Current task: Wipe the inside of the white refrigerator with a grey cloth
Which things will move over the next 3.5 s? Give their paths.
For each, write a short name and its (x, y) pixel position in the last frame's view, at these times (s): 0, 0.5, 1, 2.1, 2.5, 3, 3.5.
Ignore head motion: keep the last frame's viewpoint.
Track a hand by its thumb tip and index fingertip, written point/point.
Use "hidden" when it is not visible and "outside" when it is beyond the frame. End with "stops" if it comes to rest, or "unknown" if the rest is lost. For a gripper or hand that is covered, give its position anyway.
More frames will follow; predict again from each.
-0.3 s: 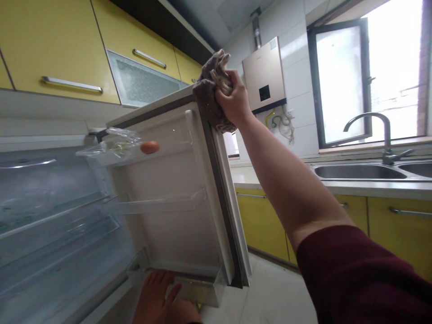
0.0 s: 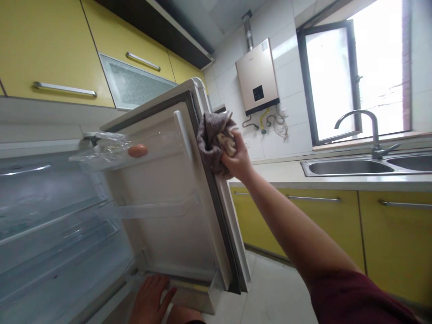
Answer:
grey patterned cloth: (217, 142) (243, 242) hidden (209, 148) (233, 216) (177, 274) outside
left hand: (173, 289)/(171, 283) (182, 280)/(177, 279) (185, 271)/(183, 271) (181, 273)/(180, 272) (183, 272)/(184, 257) (145, 268)/(162, 253) (93, 323)/(126, 303)
right hand: (220, 152)/(225, 135) (245, 262)/(246, 238) unknown

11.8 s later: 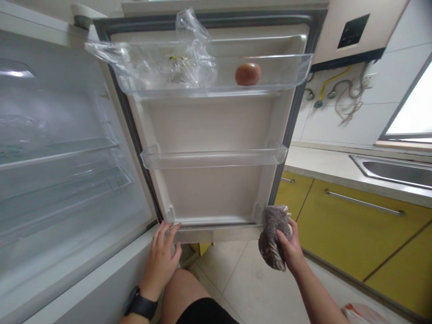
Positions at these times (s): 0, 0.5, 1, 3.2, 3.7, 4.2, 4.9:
grey patterned cloth: (274, 236) (269, 243) (208, 243) hidden (145, 298) (150, 281) (157, 239)
left hand: (176, 241)/(181, 224) (176, 242)/(180, 224) (161, 245)/(175, 225) unknown
right hand: (277, 228)/(282, 217) (258, 251)/(270, 240) (208, 259)/(202, 253) unknown

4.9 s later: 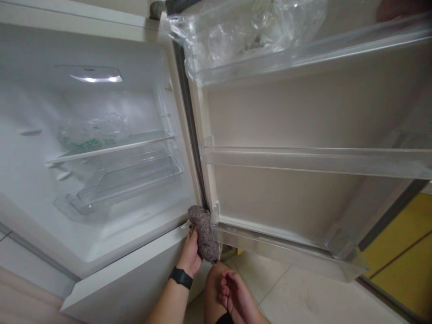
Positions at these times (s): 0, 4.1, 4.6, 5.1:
grey patterned cloth: (205, 234) hidden (256, 295) (265, 225)

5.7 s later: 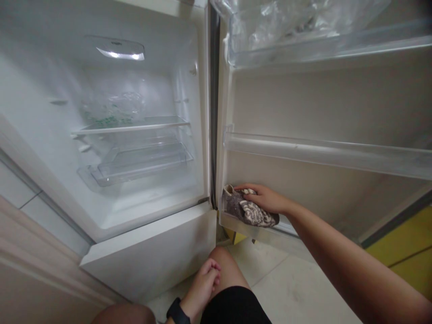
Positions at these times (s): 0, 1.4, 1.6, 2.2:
grey patterned cloth: (248, 208) (292, 233) (317, 245) (291, 230)
left hand: (218, 271)/(219, 270) (222, 218)/(223, 207) stops
right hand: (244, 196)/(234, 190) (280, 228)/(274, 233) (301, 236)/(294, 243) (284, 226)/(269, 226)

